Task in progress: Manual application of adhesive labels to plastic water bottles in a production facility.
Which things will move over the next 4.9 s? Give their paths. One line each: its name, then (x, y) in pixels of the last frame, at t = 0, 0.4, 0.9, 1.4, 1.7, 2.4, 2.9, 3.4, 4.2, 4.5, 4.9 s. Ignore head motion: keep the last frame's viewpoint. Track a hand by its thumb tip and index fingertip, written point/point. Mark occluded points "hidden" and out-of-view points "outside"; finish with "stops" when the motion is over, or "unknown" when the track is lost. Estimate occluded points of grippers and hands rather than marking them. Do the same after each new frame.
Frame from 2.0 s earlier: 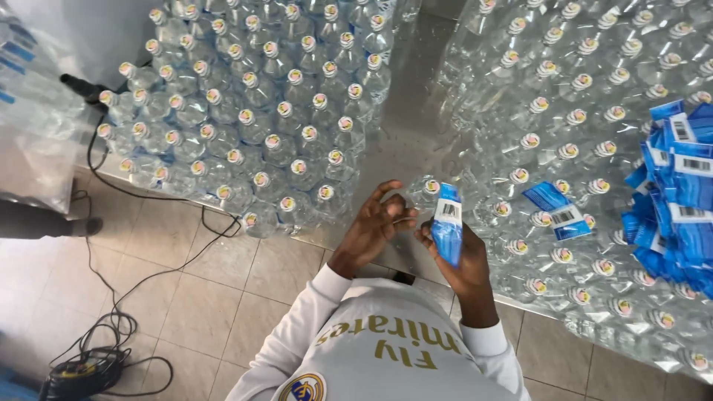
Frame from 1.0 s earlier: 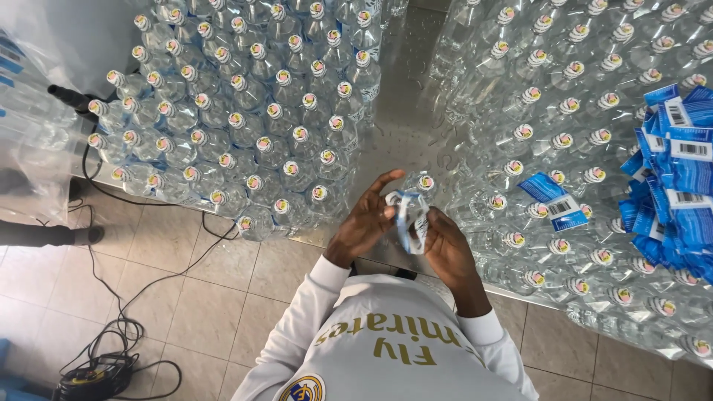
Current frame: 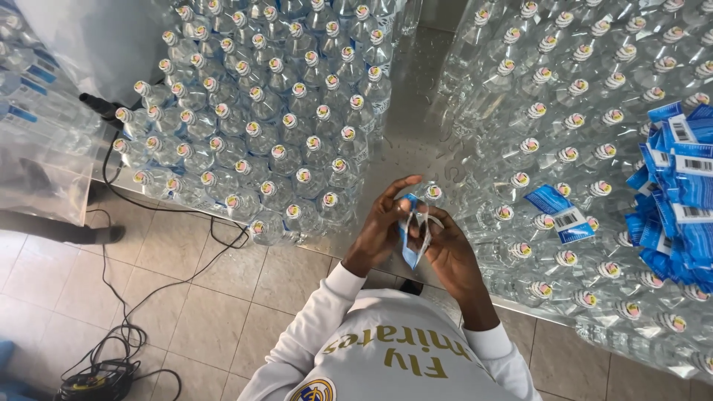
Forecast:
clear plastic water bottle: (429, 195) (429, 195) (429, 195) (429, 195) (433, 206) (424, 214) (424, 214) (423, 217) (418, 223) stops
blue and white sleeve label: (413, 232) (429, 206) (435, 202) (433, 205) (431, 208) (416, 217) (414, 217) (412, 216) (411, 228) stops
left hand: (405, 202)/(414, 179) (415, 197)/(422, 169) (437, 177)/(452, 179) (448, 179)/(445, 181) (443, 200)/(440, 187) (426, 232)/(421, 193) (423, 233)/(418, 190) (410, 228)/(408, 199) (397, 232)/(395, 209) (398, 231)/(399, 204) (409, 238)/(402, 202)
right hand: (429, 231)/(423, 206) (451, 211)/(455, 197) (445, 216)/(449, 206) (408, 219)/(435, 185) (402, 227)/(428, 189) (434, 213)/(434, 197) (437, 214)/(428, 199) (433, 219)/(426, 198) (430, 227)/(429, 206) (431, 226)/(432, 203) (427, 235)/(435, 208)

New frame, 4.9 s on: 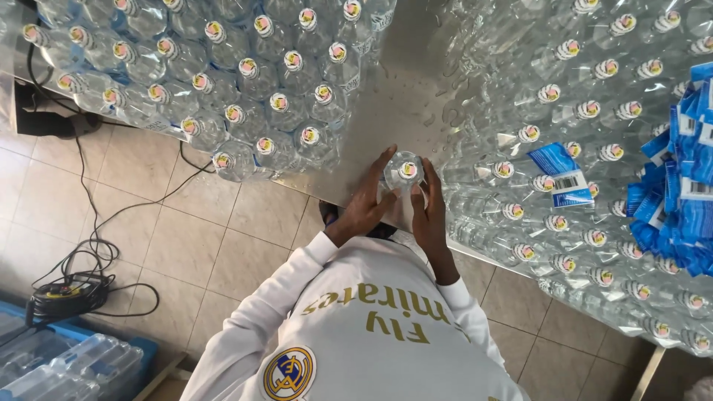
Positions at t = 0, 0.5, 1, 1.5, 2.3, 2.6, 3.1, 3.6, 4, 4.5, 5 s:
clear plastic water bottle: (404, 173) (403, 172) (401, 174) (400, 171) outside outside hidden hidden hidden hidden hidden
blue and white sleeve label: (401, 178) (401, 177) (399, 180) (396, 177) outside outside hidden hidden hidden hidden hidden
clear plastic water bottle: outside outside outside outside outside outside outside (409, 105) (408, 139) stops
blue and white sleeve label: (563, 176) (563, 176) (563, 176) (563, 176) (563, 176) (563, 176) (563, 176) (563, 176) (563, 176) (465, 171) (427, 175)
left hand: (395, 191)/(393, 149) (393, 191)/(390, 149) (380, 181)/(380, 178) (379, 181)/(377, 180) (323, 215)/(329, 216) (312, 208)/(322, 206) (323, 214)/(335, 213) (355, 210)/(363, 185) (369, 205)/(368, 168) (420, 178)/(444, 188) (413, 169)/(425, 157)
right hand: (416, 189)/(428, 160) (418, 189)/(424, 162) (392, 197)/(423, 165) (371, 181)/(399, 161) outside outside outside (416, 97)/(428, 81) (488, 145)/(509, 123) (497, 176)/(489, 164) (451, 156)/(449, 150)

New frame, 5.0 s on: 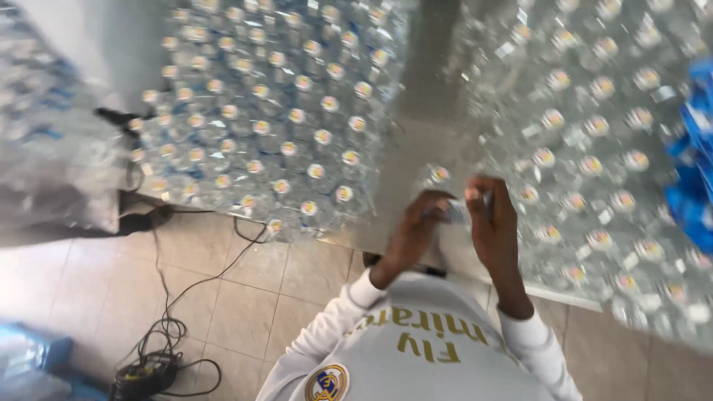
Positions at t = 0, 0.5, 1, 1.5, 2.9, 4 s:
blue and white sleeve label: (457, 211) (451, 212) (446, 213) (446, 214) (442, 182) (440, 184)
left hand: (443, 207)/(452, 194) (432, 196)/(436, 188) (432, 176)/(446, 202) (456, 212)/(448, 203) (431, 166)/(435, 158) (429, 168)/(439, 158)
right hand: (474, 189)/(472, 185) (432, 206)/(445, 211) (458, 181)/(466, 210) (469, 186)/(484, 171) (465, 187)/(462, 182) (455, 169)/(446, 157)

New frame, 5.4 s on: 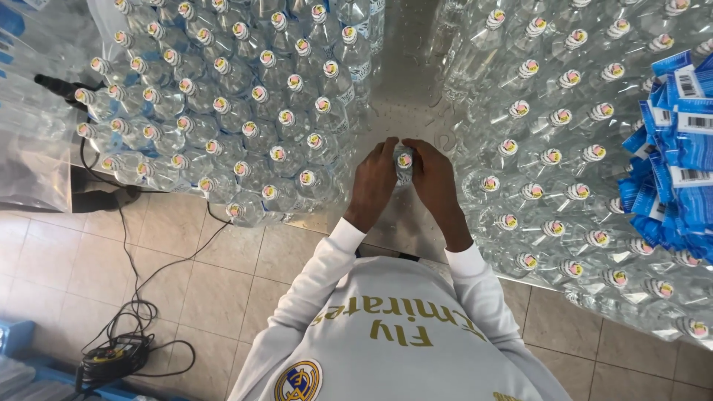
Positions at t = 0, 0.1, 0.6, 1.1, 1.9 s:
left hand: (388, 160)/(397, 143) (387, 160)/(395, 146) (388, 173)/(388, 143) (385, 175)/(386, 148) (374, 170)/(377, 170)
right hand: (417, 154)/(405, 139) (417, 156)/(404, 141) (420, 158)/(411, 142) (424, 163)/(417, 145) (402, 193)/(423, 161)

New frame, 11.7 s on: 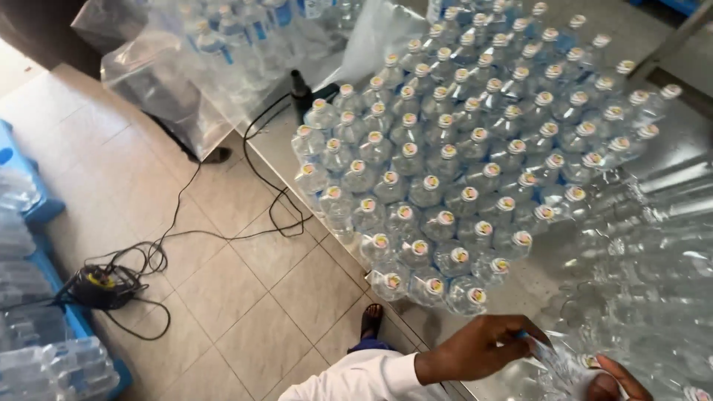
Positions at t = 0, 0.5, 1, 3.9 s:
blue and white sleeve label: (563, 363) (615, 389) outside outside
left hand: (535, 346)/(546, 344) (635, 368)/(604, 393) outside outside
right hand: (604, 389)/(604, 366) outside outside unknown

